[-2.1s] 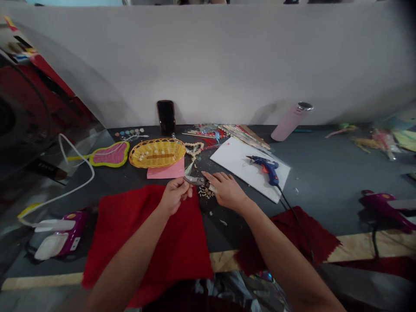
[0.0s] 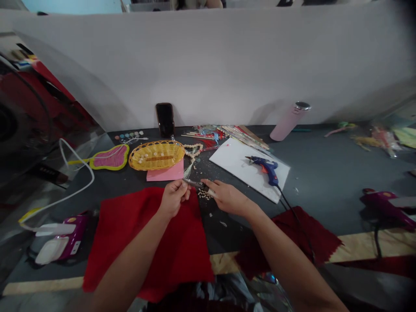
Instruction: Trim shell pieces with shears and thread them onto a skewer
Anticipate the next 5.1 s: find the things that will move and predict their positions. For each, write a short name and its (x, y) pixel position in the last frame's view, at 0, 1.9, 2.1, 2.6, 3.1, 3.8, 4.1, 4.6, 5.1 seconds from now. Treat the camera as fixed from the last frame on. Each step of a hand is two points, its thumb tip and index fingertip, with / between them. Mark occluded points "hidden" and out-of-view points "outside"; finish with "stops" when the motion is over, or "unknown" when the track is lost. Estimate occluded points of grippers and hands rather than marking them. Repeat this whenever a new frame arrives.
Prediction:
shears with red and white handles: (208, 189) (211, 187) (220, 178) (225, 173) (239, 171) stops
short thin wooden skewer: (183, 181) (185, 183) (185, 181) (186, 182) (187, 182) (187, 184) (192, 188) (193, 189) (189, 185)
left hand: (188, 182)/(189, 189) (190, 184)/(192, 190) (190, 182)/(192, 184) (191, 182)/(192, 184) (193, 183)/(193, 185) (194, 184)/(194, 184) (201, 189)/(201, 189) (203, 191)/(200, 195) (197, 186)/(195, 191)
right hand: (215, 195)/(203, 180) (217, 190)/(208, 174) (222, 185)/(217, 168) (223, 178)/(225, 163) (234, 176)/(239, 164) (223, 176)/(217, 177) (206, 188)/(201, 188) (206, 190)/(199, 189) (235, 178)/(240, 174)

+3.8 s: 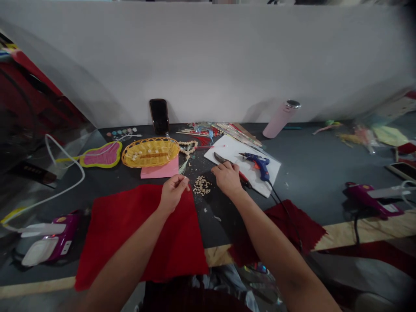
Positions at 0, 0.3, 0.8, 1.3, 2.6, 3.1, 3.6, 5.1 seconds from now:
shears with red and white handles: (232, 170) (232, 170) (232, 170) (231, 168) (214, 173) (222, 170) stops
short thin wooden skewer: (181, 180) (187, 184) (187, 185) (183, 182) (179, 177) (187, 183) (188, 180) (193, 184)
left hand: (188, 180)/(189, 181) (196, 185)/(196, 185) (198, 187)/(195, 191) (191, 183)/(189, 187) (187, 180)/(187, 183) (194, 184)/(193, 181) (188, 181)/(192, 178) (195, 186)/(196, 188)
right hand: (217, 172)/(212, 173) (201, 184)/(196, 184) (200, 186)/(194, 186) (229, 174)/(234, 171) (217, 180)/(210, 173) (218, 177)/(220, 169) (203, 183)/(203, 184) (200, 185)/(197, 181)

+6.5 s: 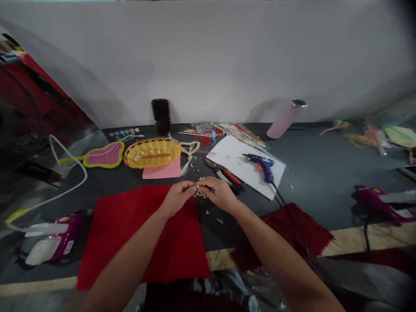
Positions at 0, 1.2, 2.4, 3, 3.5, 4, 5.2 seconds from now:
shears with red and white handles: (224, 173) (224, 173) (224, 173) (224, 173) (223, 173) (223, 164) (206, 179)
short thin wooden skewer: (196, 185) (196, 185) (196, 185) (194, 184) (190, 180) (187, 177) (179, 173)
left hand: (196, 187)/(198, 191) (196, 188)/(198, 192) (196, 188)/(197, 193) (195, 184)/(195, 190) (190, 181)/(192, 185) (188, 178)/(190, 181) (183, 176)/(184, 181)
right hand: (201, 187)/(195, 186) (201, 187)/(196, 185) (201, 187)/(195, 185) (209, 184)/(201, 181) (221, 180)/(226, 177) (219, 175)/(219, 171) (218, 190)/(205, 180)

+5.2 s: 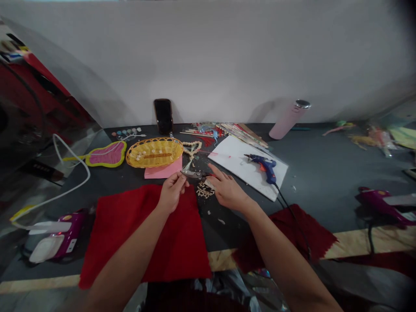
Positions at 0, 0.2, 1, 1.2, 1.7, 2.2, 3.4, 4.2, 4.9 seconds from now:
right hand: (220, 190)/(207, 180) (220, 190)/(207, 180) (216, 188)/(205, 172) stops

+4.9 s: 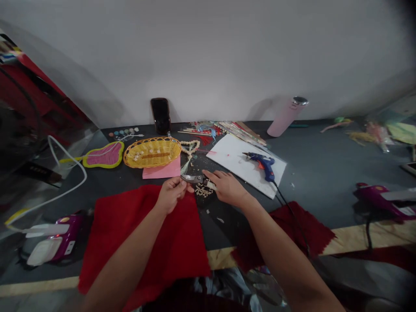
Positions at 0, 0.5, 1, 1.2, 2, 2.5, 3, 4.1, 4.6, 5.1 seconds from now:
shears with red and white handles: (207, 183) (206, 182) (208, 184) (209, 182) (207, 184) (208, 186) (208, 187) (206, 186) (220, 170) (219, 170)
right hand: (217, 187)/(204, 171) (216, 186)/(203, 171) (216, 188)/(203, 174) (218, 186)/(206, 171) (216, 188)/(203, 174) (215, 190)/(202, 177) (211, 191)/(200, 179) (212, 192)/(200, 179) (217, 177)/(220, 162) (218, 175)/(219, 166)

